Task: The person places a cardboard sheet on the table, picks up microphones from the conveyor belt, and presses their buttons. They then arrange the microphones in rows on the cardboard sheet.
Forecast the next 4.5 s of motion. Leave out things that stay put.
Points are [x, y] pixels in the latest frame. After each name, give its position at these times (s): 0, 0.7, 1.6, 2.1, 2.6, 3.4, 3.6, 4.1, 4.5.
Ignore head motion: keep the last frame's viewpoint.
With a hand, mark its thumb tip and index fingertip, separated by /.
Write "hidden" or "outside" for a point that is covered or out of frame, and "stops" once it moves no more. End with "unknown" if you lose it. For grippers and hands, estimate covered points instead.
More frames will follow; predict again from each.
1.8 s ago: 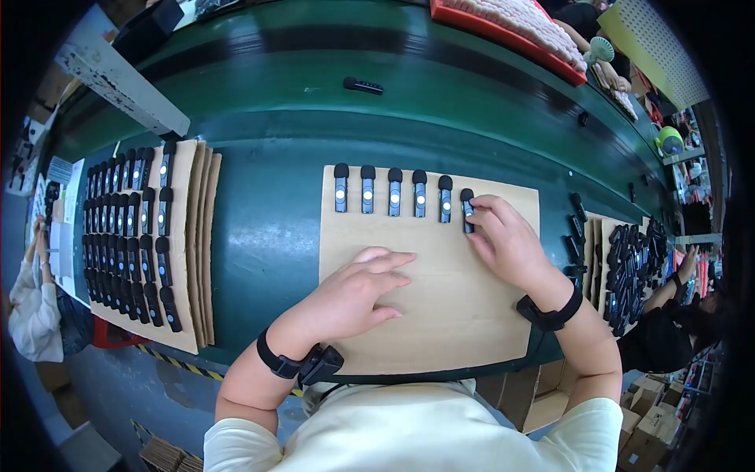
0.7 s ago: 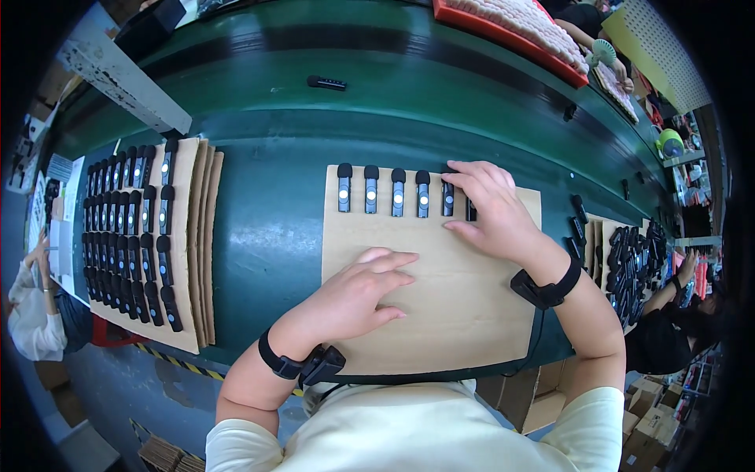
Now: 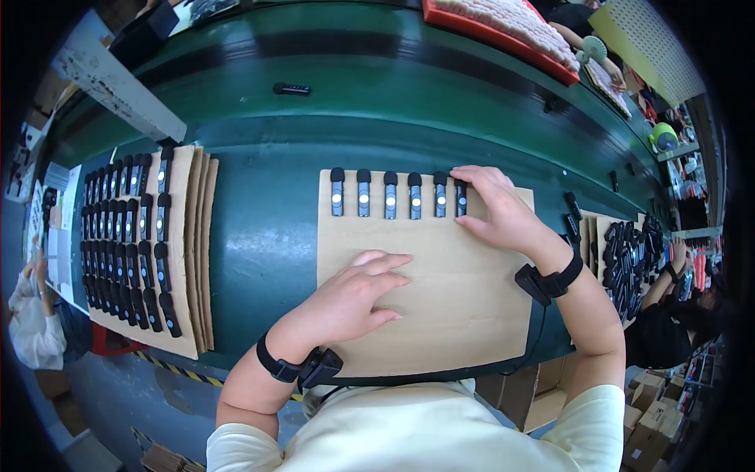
black clip-on microphone: [551, 105] [551, 105] [537, 99] [550, 320] [467, 402] [471, 397] [474, 390] [484, 374] [489, 348]
black clip-on microphone: [291, 90] [291, 90] [319, 190] [335, 242] [382, 380] [401, 390] [404, 385] [418, 367] [453, 334]
left hand: [393, 318]/[407, 286] [339, 258]/[347, 226] [249, 96]/[249, 90] [362, 240]/[353, 210] [391, 374]/[393, 352] [388, 380]/[394, 367] [389, 380]/[393, 365] [404, 361]/[408, 346] [443, 335]/[452, 315]
right hand: [468, 220]/[457, 174] [548, 132]/[546, 109] [535, 103]/[533, 92] [558, 257]/[552, 239] [454, 353]/[465, 336] [445, 371]/[455, 358] [446, 369]/[456, 355] [460, 357]/[468, 342] [464, 334]/[471, 320]

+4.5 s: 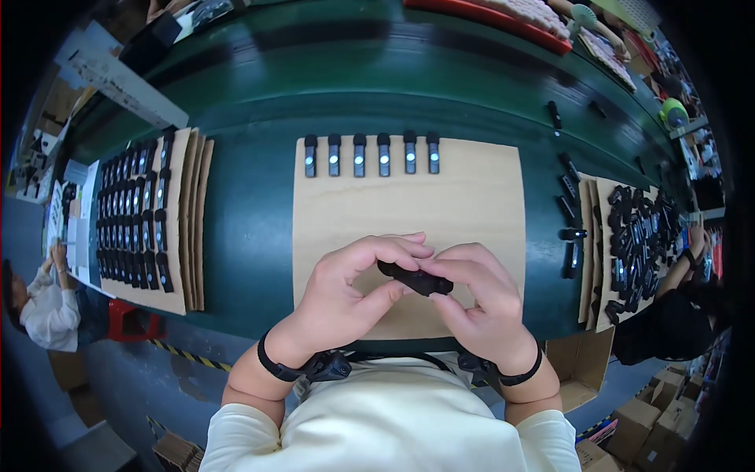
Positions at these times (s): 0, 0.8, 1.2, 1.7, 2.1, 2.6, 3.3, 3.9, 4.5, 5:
black clip-on microphone: [432, 283] [471, 178] [459, 167] [457, 161] stops
black clip-on microphone: [401, 274] [425, 219] [427, 223] [427, 223] [485, 165] [477, 159] stops
black clip-on microphone: [554, 114] [554, 114] [554, 114] [554, 114] [554, 114] [554, 114] [475, 96] [447, 242] [439, 240] [438, 241]
left hand: [408, 287]/[413, 263] [427, 237]/[430, 218] stops
right hand: [434, 290]/[434, 268] [476, 200]/[474, 178] [467, 201]/[460, 182] [446, 239]/[441, 211] [496, 189]/[495, 174] [488, 183]/[487, 165] [484, 114]/[489, 104] [456, 270]/[462, 248] [448, 266]/[456, 239] [446, 265]/[454, 240]

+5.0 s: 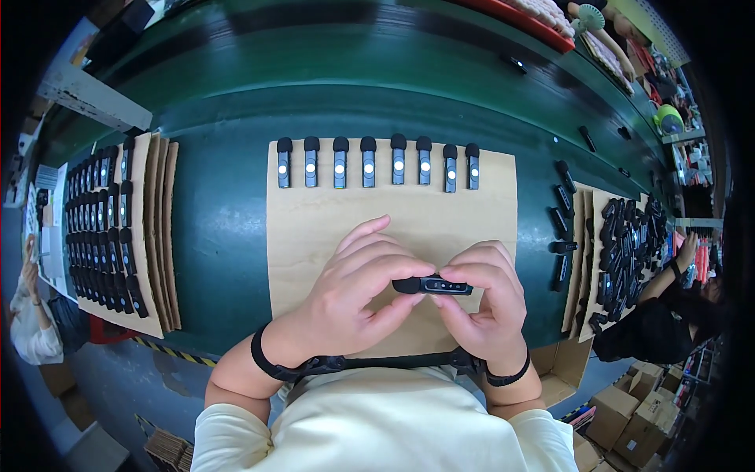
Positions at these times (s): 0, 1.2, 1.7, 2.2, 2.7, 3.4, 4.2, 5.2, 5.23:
black clip-on microphone: [432, 284] [504, 183] [492, 173] stops
black clip-on microphone: [514, 64] [514, 64] [514, 64] [514, 64] [466, 23] [505, 316] [461, 368] [528, 199] [524, 201]
left hand: [416, 296]/[430, 271] [396, 294]/[413, 251] unknown
right hand: [435, 293]/[446, 273] [505, 213]/[507, 197] [493, 204]/[496, 190] [484, 98]/[484, 82] [450, 54]/[447, 49] [460, 305]/[470, 284] [441, 331]/[454, 321] [511, 210]/[512, 195] [506, 216]/[506, 201]

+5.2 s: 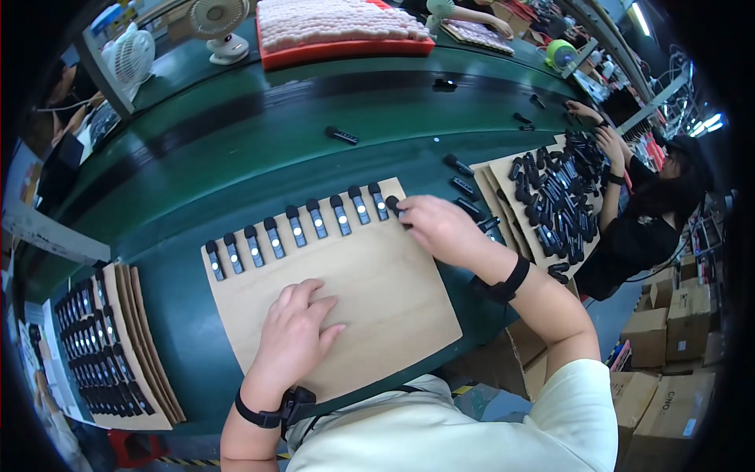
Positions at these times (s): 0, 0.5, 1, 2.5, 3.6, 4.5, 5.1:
black clip-on microphone: [399, 211] [391, 202] stops
black clip-on microphone: [342, 136] [342, 136] [342, 136] [306, 280] [319, 279] [326, 265] [324, 250]
black clip-on microphone: [445, 84] [445, 84] [445, 84] [445, 84] [365, 98] [529, 131] [535, 136]
left hand: [338, 329]/[332, 303] [338, 332]/[333, 304] [339, 332]/[335, 306] [314, 306]/[307, 287] [330, 320]/[324, 310] [328, 326]/[321, 317] [327, 335]/[321, 323]
right hand: [414, 229]/[405, 216] [410, 223]/[403, 212] [411, 206]/[402, 191] [327, 283]/[328, 270] [376, 102]/[376, 95] [526, 122]/[529, 120] [538, 139]/[531, 132]

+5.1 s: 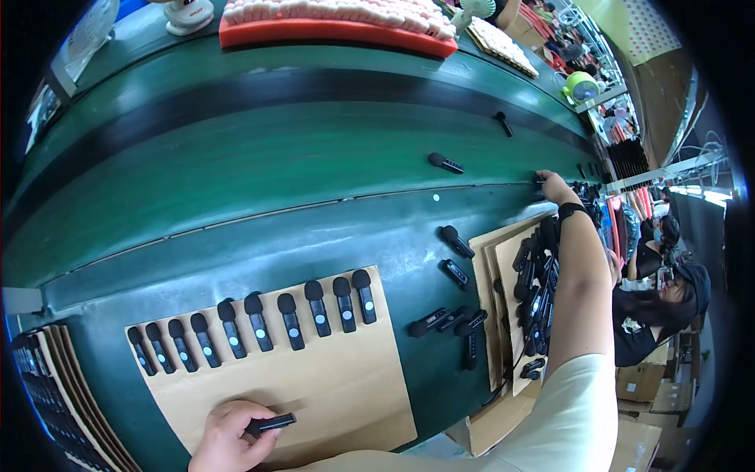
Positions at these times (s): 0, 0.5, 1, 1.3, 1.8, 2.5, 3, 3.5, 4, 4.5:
black clip-on microphone: [270, 424] [272, 424] [272, 424] [271, 423] [271, 425] [272, 416] [268, 421] [249, 452] outside outside
black clip-on microphone: hidden [549, 170] [539, 172] [532, 160] [474, 151] stops
black clip-on microphone: [504, 123] [504, 123] [504, 123] [504, 123] [504, 123] [366, 136] [449, 273] [414, 388] outside outside
black clip-on microphone: [446, 163] [446, 163] [446, 163] [446, 163] [446, 163] [359, 161] [444, 233] [435, 281] [421, 340] [421, 340]
left hand: [276, 431]/[268, 420] [276, 432]/[270, 421] [277, 430]/[270, 421] [276, 430]/[270, 420] [278, 431]/[271, 422] [280, 422]/[272, 412] [276, 427]/[267, 414] [263, 460]/[248, 446] outside outside
right hand: [542, 184]/[535, 174] [547, 173]/[552, 177] [541, 170]/[543, 174] [530, 161]/[537, 166] [493, 133]/[502, 131] [366, 150]/[370, 135] [439, 273]/[444, 249] [418, 376]/[419, 358] [307, 468]/[301, 455] outside/[283, 466]

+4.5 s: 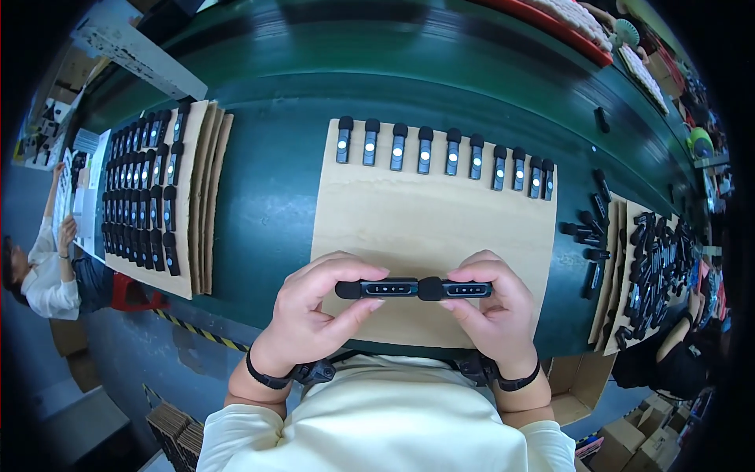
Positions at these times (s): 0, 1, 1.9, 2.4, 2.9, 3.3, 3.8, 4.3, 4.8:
black clip-on microphone: [376, 288] [400, 284] [353, 262] [331, 197] [336, 191] [341, 182] stops
black clip-on microphone: [602, 119] [602, 119] [602, 119] [602, 119] [602, 119] [602, 119] [602, 119] [517, 76] [440, 205]
black clip-on microphone: [454, 289] [456, 283] [374, 271] [362, 200] [367, 195] [371, 187] stops
left hand: [378, 304]/[380, 277] [401, 299]/[403, 273] [364, 271]/[362, 248] [337, 228]/[340, 219] [336, 225]/[340, 210] [338, 217]/[341, 202] [339, 236]/[344, 200] [345, 240]/[352, 196] [340, 241]/[332, 195]
right hand: [439, 303]/[452, 276] [452, 297]/[460, 277] [394, 279]/[393, 251] [385, 230]/[377, 216] [381, 231]/[371, 212] [381, 225]/[374, 204] [493, 116]/[496, 91] [512, 82]/[516, 71] [462, 206]/[463, 182]

